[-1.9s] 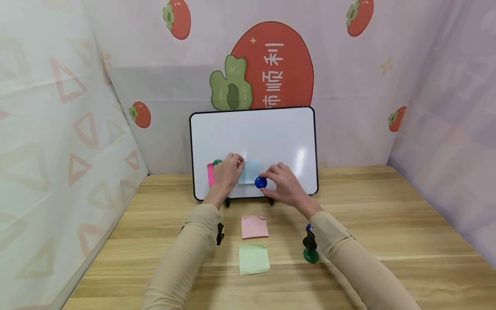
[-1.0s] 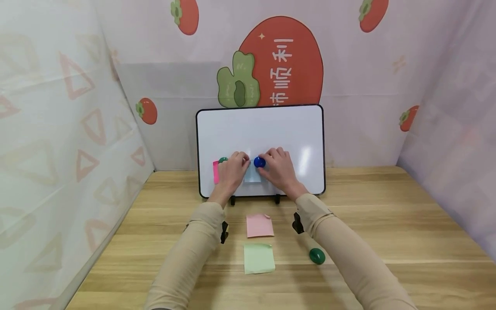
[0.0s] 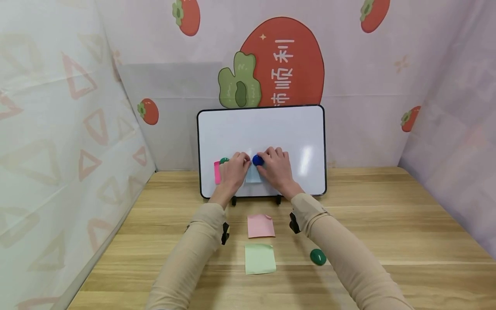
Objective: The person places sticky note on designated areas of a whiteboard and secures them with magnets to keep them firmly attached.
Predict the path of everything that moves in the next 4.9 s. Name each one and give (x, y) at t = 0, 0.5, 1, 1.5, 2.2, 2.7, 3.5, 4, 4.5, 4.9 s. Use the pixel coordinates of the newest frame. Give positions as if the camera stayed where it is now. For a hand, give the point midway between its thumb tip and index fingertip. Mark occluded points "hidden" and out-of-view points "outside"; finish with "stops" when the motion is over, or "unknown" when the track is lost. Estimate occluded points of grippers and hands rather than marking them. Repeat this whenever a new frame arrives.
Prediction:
left hand: (250, 161) (249, 161) (250, 168) (250, 179) (252, 199) (254, 211) (252, 227) (251, 235) (251, 240) (250, 241)
right hand: (258, 160) (260, 165) (265, 172) (267, 180) (277, 196) (283, 207) (295, 219) (302, 227) (305, 235) (308, 245)

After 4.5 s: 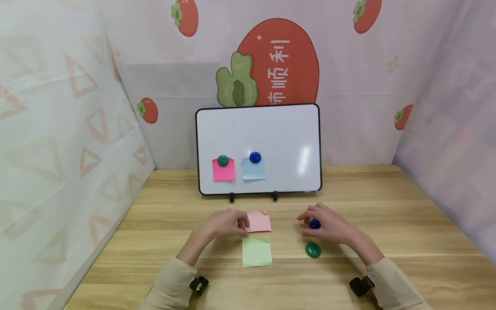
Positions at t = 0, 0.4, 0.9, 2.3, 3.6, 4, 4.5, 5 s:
light green sticky note: (257, 251) (257, 251) (257, 251) (257, 252) (258, 250) (258, 249) (259, 244) (258, 238)
right hand: (300, 229) (303, 239) (309, 247) (310, 250) (309, 249) stops

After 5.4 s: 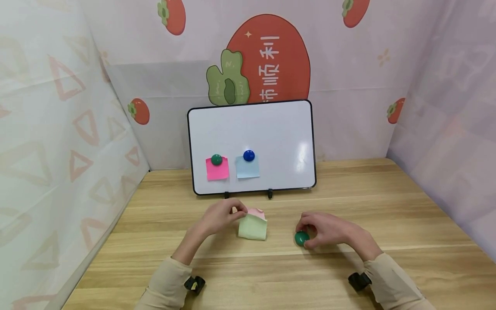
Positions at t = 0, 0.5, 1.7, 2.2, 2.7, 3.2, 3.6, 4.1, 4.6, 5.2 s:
light green sticky note: (253, 227) (254, 220) (265, 187) (270, 180) (272, 173) (273, 166) stops
green round magnet: (301, 239) (299, 232) hidden (299, 232) (300, 232) (300, 232) (301, 231) (299, 228) (294, 219) (287, 200)
left hand: (245, 216) (245, 209) (256, 178) (262, 170) (265, 164) (266, 158) (264, 154) stops

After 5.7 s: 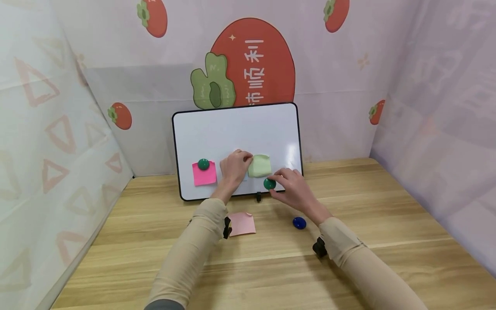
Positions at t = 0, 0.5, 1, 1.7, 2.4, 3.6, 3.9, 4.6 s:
green round magnet: (270, 183) (263, 171) (261, 162) stops
left hand: (253, 157) (253, 157) (253, 157) (253, 157) (252, 157) (242, 182) (240, 190) (236, 205)
right hand: (270, 186) (264, 172) (261, 162) (260, 158) (260, 158) (268, 178) (271, 183) (281, 196)

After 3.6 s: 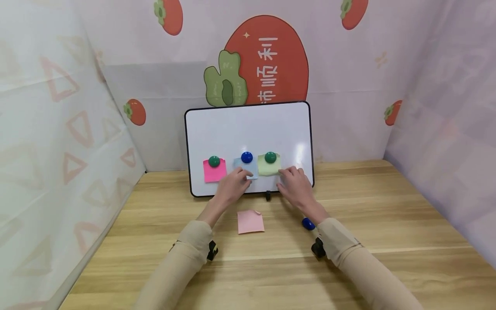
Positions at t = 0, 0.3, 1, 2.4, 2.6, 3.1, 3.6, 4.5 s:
left hand: (252, 180) (250, 189) (245, 203) (243, 216) stops
right hand: (279, 178) (281, 183) (291, 196) (300, 218) (301, 220) (305, 225) (308, 224) (308, 222)

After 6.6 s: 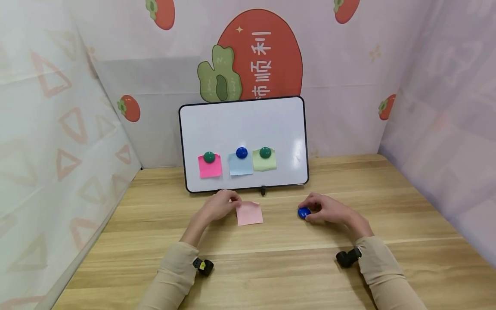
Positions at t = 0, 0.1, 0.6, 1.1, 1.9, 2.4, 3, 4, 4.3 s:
pale pink sticky note: (250, 214) (251, 213) (259, 205) (265, 197) (275, 184) (279, 177) (285, 173) (291, 160) (291, 159)
left hand: (241, 205) (242, 204) (250, 197) (258, 189) (267, 177) (272, 170) (278, 165) (284, 152) (285, 151)

